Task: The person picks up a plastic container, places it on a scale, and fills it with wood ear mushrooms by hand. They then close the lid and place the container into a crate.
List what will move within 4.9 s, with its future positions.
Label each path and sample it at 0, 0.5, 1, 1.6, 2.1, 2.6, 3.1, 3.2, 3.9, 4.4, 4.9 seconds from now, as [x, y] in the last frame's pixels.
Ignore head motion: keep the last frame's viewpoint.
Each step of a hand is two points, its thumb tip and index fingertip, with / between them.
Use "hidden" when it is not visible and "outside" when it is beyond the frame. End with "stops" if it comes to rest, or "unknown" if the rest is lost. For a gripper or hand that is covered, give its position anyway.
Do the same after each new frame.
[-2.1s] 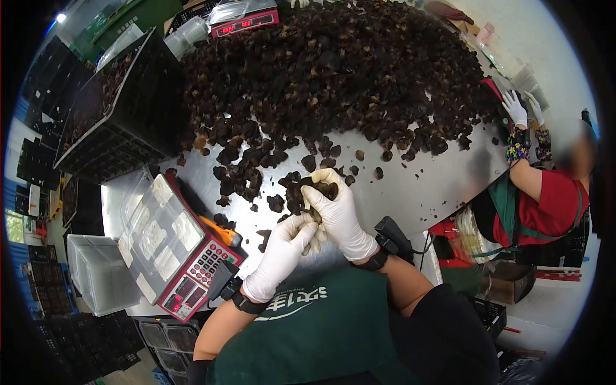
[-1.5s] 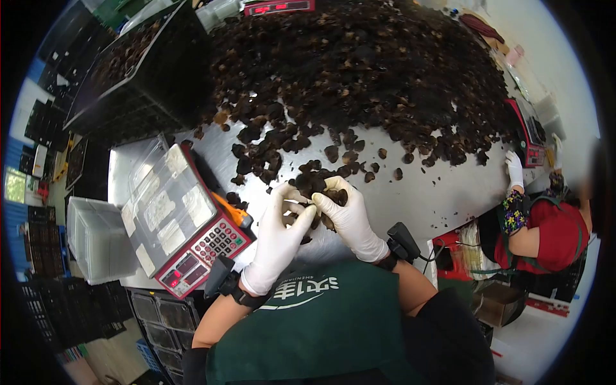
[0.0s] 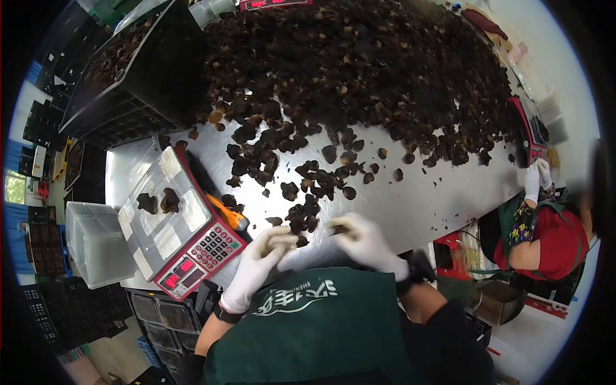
handful of wood ear mushrooms: hidden [316, 186] [270, 228] [272, 235] [295, 220] [249, 246] [271, 232] [270, 234] [147, 216] hidden hidden
handful of wood ear mushrooms: hidden hidden hidden hidden hidden [304, 223] [329, 195] [317, 192] [149, 210] hidden hidden
left hand: [282, 248]/[285, 228] [314, 189]/[319, 179] [268, 231]/[273, 225] [279, 235]/[283, 229] [288, 224]/[292, 216] [256, 240]/[256, 234] [275, 233]/[272, 227] [276, 235]/[273, 229] [135, 220]/[135, 206] [156, 219]/[138, 202] [244, 195]/[243, 171]
right hand: [338, 239]/[331, 225] [407, 218]/[409, 208] [342, 172]/[340, 168] [312, 187]/[300, 180] [348, 192]/[342, 188] [301, 230]/[295, 218] [314, 196]/[313, 196] [304, 194]/[302, 194] [152, 219]/[140, 202] [269, 158]/[266, 134] [286, 143]/[283, 137]

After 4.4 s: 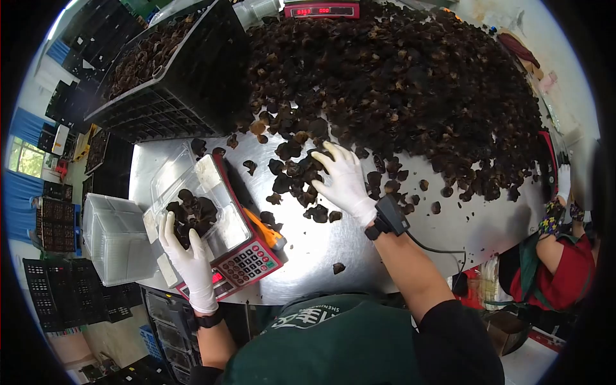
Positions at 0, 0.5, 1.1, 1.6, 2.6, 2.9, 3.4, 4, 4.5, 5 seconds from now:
handful of wood ear mushrooms: hidden hidden hidden [325, 170] [265, 231] [255, 248] [159, 232] hidden hidden hidden
handful of wood ear mushrooms: hidden hidden hidden hidden [312, 193] [329, 183] [171, 217] hidden hidden hidden
handful of wood ear mushrooms: hidden hidden hidden hidden hidden hidden hidden [299, 221] [327, 217] [302, 218]
left hand: [191, 232]/[172, 213] [288, 217]/[290, 193] [300, 216]/[302, 208] [313, 173]/[324, 156] [258, 217]/[275, 214] [248, 238]/[268, 234] [160, 234]/[153, 218] [200, 233]/[195, 212] [321, 228]/[323, 214] [310, 221]/[311, 214]
right hand: [316, 181]/[315, 155] [337, 169]/[335, 162] [426, 219]/[431, 210] [371, 186]/[369, 184] [322, 193]/[311, 185] [328, 186]/[323, 177] [184, 217]/[179, 209] [330, 186]/[319, 177] [379, 187]/[376, 176] [364, 166]/[362, 175]

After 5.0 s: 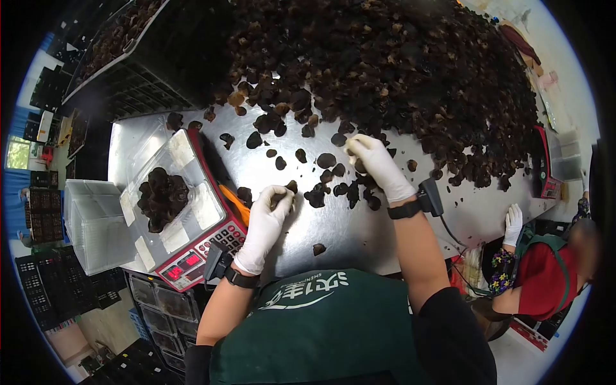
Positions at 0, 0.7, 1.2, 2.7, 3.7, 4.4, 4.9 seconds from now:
handful of wood ear mushrooms: [281, 196] [311, 218] [291, 222] [142, 208] hidden hidden hidden
left hand: [289, 200]/[290, 192] [312, 220]/[313, 209] [302, 225]/[305, 219] [141, 207]/[138, 195] [159, 205]/[149, 183] [151, 235]/[129, 211] [119, 247]/[102, 234]
right hand: [349, 142]/[347, 151] [337, 166]/[335, 159] [345, 161]/[349, 152] [252, 157]/[246, 136] [270, 123]/[274, 127] [148, 202]/[144, 189] [355, 165]/[347, 160]

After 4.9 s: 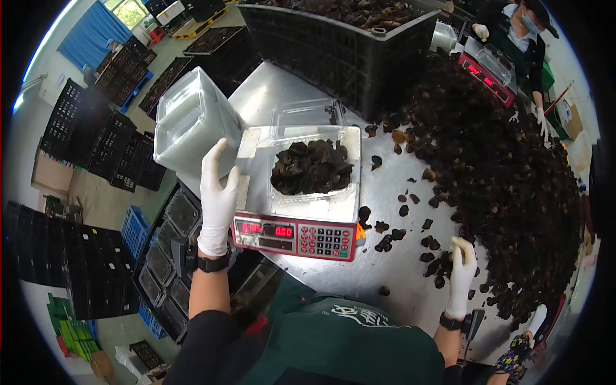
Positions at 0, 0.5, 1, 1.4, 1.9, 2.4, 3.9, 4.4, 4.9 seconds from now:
large wood ear mushroom clump: hidden hidden hidden hidden [470, 234] [484, 273] [410, 301] [438, 273] [453, 258]
left hand: [237, 171]/[230, 146] [297, 181]/[293, 177] [394, 286]/[399, 282] [384, 302]/[405, 300] [381, 292]/[399, 291] [381, 291]/[399, 290] [399, 300]/[405, 292] [360, 292]/[368, 287] [256, 198]/[266, 189]
right hand: [456, 248]/[454, 241] [451, 263]/[447, 258] [405, 288]/[401, 278] [454, 340]/[450, 344] [463, 235]/[472, 232] [492, 272]/[491, 260] [411, 296]/[408, 287] [436, 273]/[440, 265] [454, 253]/[453, 238]

